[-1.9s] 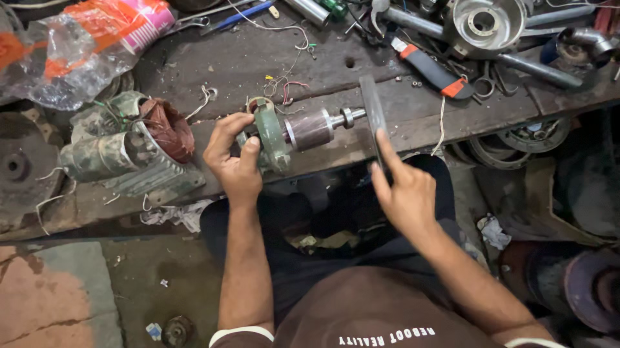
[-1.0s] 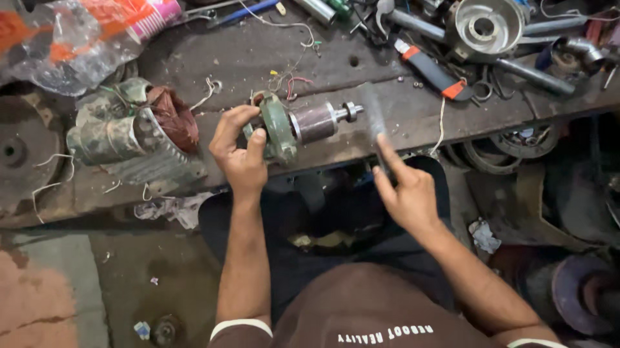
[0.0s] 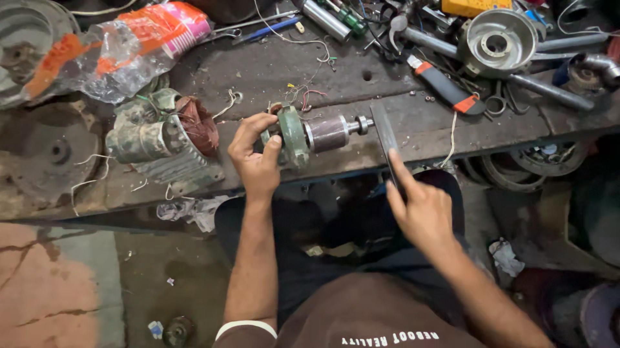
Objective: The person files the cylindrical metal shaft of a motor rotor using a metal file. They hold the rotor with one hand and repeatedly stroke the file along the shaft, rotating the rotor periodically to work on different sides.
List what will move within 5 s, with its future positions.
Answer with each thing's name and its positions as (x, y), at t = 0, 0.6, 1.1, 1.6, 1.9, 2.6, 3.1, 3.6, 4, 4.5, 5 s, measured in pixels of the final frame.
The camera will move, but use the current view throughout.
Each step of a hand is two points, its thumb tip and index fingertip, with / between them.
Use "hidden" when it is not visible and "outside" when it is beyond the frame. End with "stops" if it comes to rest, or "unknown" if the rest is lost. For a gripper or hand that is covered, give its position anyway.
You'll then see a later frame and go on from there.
motor rotor with green end housing: (311, 135) (310, 134) (305, 144) (310, 131) (324, 130) (310, 121) (324, 122) (322, 151) (305, 160) stops
flat metal file: (388, 147) (400, 156) (442, 183) (437, 108) (454, 81) (443, 86) (458, 115) (393, 192) (391, 193) (354, 182) (372, 211)
left hand: (279, 136)/(273, 120) (274, 139)/(270, 123) (265, 141)/(270, 120) (270, 125)/(270, 113) (289, 109)/(278, 95) (389, 121)/(401, 72) (340, 130)/(344, 111) (348, 164)/(339, 135) (342, 157)/(326, 140) (350, 168)/(330, 139) (350, 164)/(333, 139)
right hand: (389, 184)/(393, 148) (399, 197)/(407, 164) (428, 214)/(442, 180) (423, 142)/(445, 104) (439, 119)/(455, 83) (431, 129)/(451, 92) (438, 153)/(464, 114) (400, 239)/(408, 197) (387, 239)/(403, 203) (370, 233)/(371, 192) (371, 235)/(375, 201)

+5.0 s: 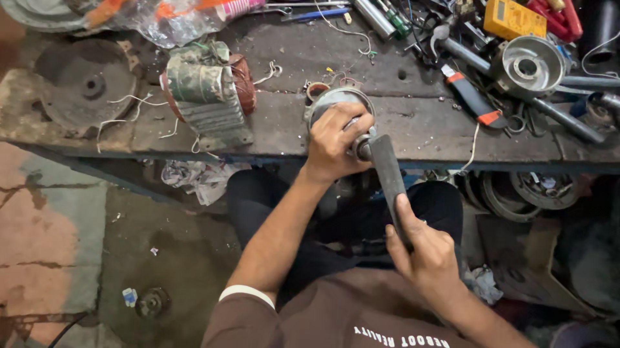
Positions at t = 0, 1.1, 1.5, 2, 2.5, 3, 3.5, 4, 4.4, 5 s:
motor rotor with green end housing: (347, 126) (346, 110) (356, 99) (356, 102) (363, 118) (356, 120) (354, 124) (353, 121) (354, 125) (356, 126)
flat metal file: (393, 191) (417, 206) (390, 202) (380, 154) (399, 166) (394, 180) (391, 184) (387, 141) (460, 223) (434, 191)
left hand: (377, 149)/(370, 119) (366, 115)/(355, 93) (373, 132)/(370, 99) (380, 145)/(382, 110) (380, 139)/(377, 110) (381, 145)/(371, 116) (382, 145)/(374, 118) (386, 149)/(374, 119) (379, 140)/(375, 118) (381, 137)/(376, 117)
right hand: (387, 216)/(400, 180) (398, 229)/(432, 203) (380, 225)/(405, 200) (382, 198)/(400, 163) (393, 210)/(412, 167) (388, 222)/(405, 176) (386, 222)/(404, 183) (382, 197)/(401, 158) (436, 245)/(474, 220) (415, 224)/(436, 198)

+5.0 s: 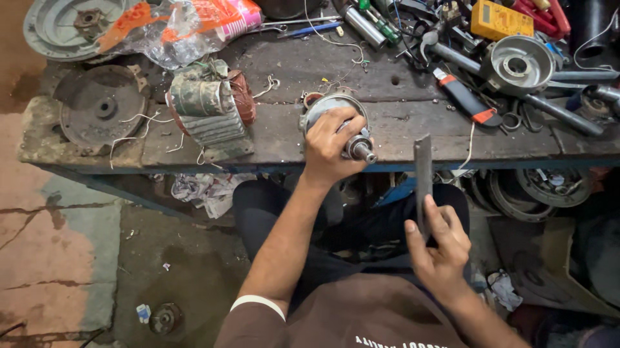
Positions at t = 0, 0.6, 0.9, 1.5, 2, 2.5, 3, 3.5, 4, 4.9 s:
flat metal file: (424, 189) (375, 177) (384, 176) (368, 161) (386, 179) (395, 182) (379, 158) (377, 152) (388, 173) (389, 188)
left hand: (369, 140)/(363, 121) (377, 141)/(360, 120) (376, 145)/(357, 118) (372, 133)/(359, 121) (372, 144)/(360, 120) (367, 149)/(359, 121) (370, 152)/(359, 124) (381, 152)/(367, 118) (374, 150)/(362, 122) (370, 148)/(360, 120)
right hand: (409, 222)/(427, 195) (378, 210)/(380, 184) (383, 205)/(385, 175) (378, 208)/(382, 178) (384, 212)/(388, 182) (392, 217)/(395, 185) (383, 207)/(386, 176) (385, 202)/(390, 168) (389, 215)/(394, 182) (386, 224)/(390, 190)

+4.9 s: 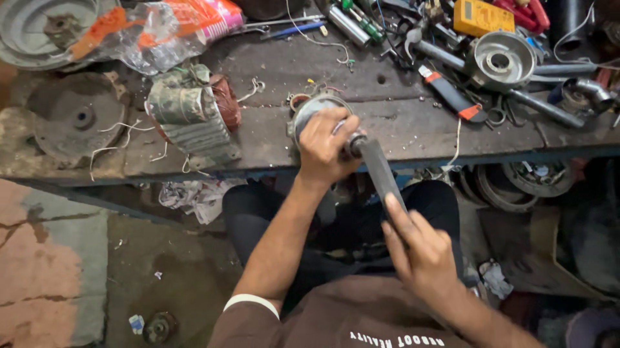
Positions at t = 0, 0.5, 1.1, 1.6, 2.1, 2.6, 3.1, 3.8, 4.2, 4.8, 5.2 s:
motor rotor with green end housing: (332, 128) (334, 129) (328, 131) (331, 135) (335, 138) (331, 135) (326, 134) (317, 127) (315, 118) (319, 129) (321, 134)
flat metal file: (386, 189) (402, 199) (368, 159) (374, 160) (380, 186) (381, 173) (364, 149) (350, 159) (351, 115) (364, 167) (356, 165)
left hand: (365, 149)/(355, 122) (363, 138)/(356, 121) (363, 149)/(351, 125) (363, 152)/(351, 126) (367, 155)/(356, 131) (360, 149)/(349, 125) (359, 151)/(346, 128) (346, 140)/(330, 118) (339, 128)/(327, 116) (342, 133)/(333, 120) (349, 148)/(336, 124)
right hand: (385, 224)/(388, 190) (399, 229)/(406, 200) (374, 200)/(378, 172) (373, 202)/(378, 170) (374, 215)/(380, 182) (379, 213)/(384, 178) (370, 200)/(374, 166) (358, 209)/(358, 171) (356, 164)/(358, 126) (366, 209)/(367, 165) (367, 206)/(362, 166)

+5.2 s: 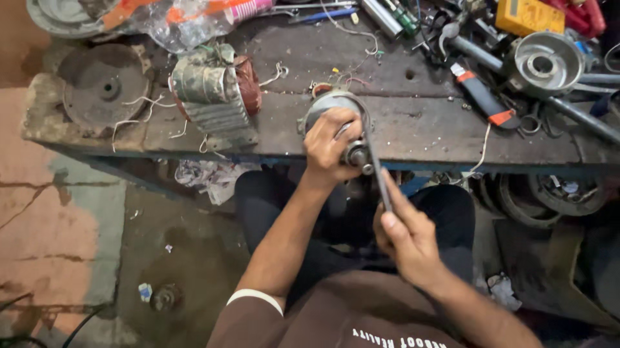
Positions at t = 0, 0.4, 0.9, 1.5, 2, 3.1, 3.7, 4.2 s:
motor rotor with green end housing: (344, 132) (344, 133) (352, 145) (347, 129) (347, 117) (346, 122) (349, 126) (348, 128)
flat metal file: (378, 169) (371, 179) (377, 163) (384, 149) (396, 137) (386, 143) (393, 170) (387, 135)
left hand: (372, 151)/(361, 124) (368, 136)/(359, 124) (375, 163)/(365, 141) (376, 138)/(365, 116) (381, 129)/(369, 103) (380, 138)/(371, 112) (376, 156)/(370, 122) (380, 147)/(372, 121)
right hand: (384, 214)/(383, 171) (379, 213)/(379, 170) (389, 207)/(383, 168) (393, 195)/(392, 156) (395, 183)/(412, 148) (390, 184)/(401, 146) (391, 204)/(402, 167) (387, 180)/(402, 143)

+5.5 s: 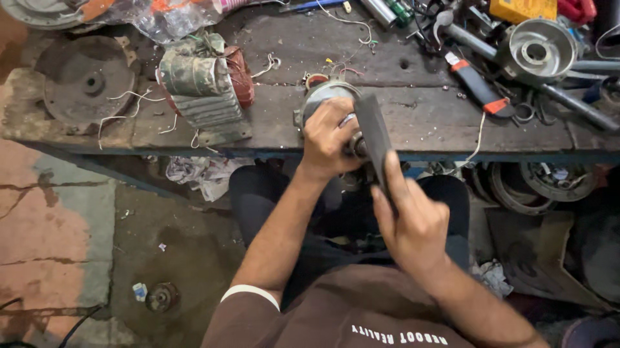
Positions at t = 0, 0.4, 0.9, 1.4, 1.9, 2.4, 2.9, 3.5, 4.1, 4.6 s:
flat metal file: (380, 150) (380, 167) (384, 149) (386, 131) (375, 125) (381, 112) (388, 127) (416, 146) (387, 147) (377, 159)
left hand: (370, 145)/(365, 118) (371, 149)/(365, 118) (373, 145)/(367, 119) (371, 141)/(370, 117) (375, 149)/(372, 115) (379, 142)/(373, 117) (384, 142)/(377, 113) (374, 141)/(374, 117) (373, 147)/(373, 120) (377, 150)/(371, 122)
right hand: (377, 188)/(392, 150) (379, 199)/(394, 159) (384, 193)/(400, 153) (385, 178)/(402, 137) (384, 179)/(398, 138) (383, 170)/(403, 126) (385, 174)/(405, 131) (410, 180)/(427, 142) (387, 192)/(403, 151) (379, 201)/(393, 163)

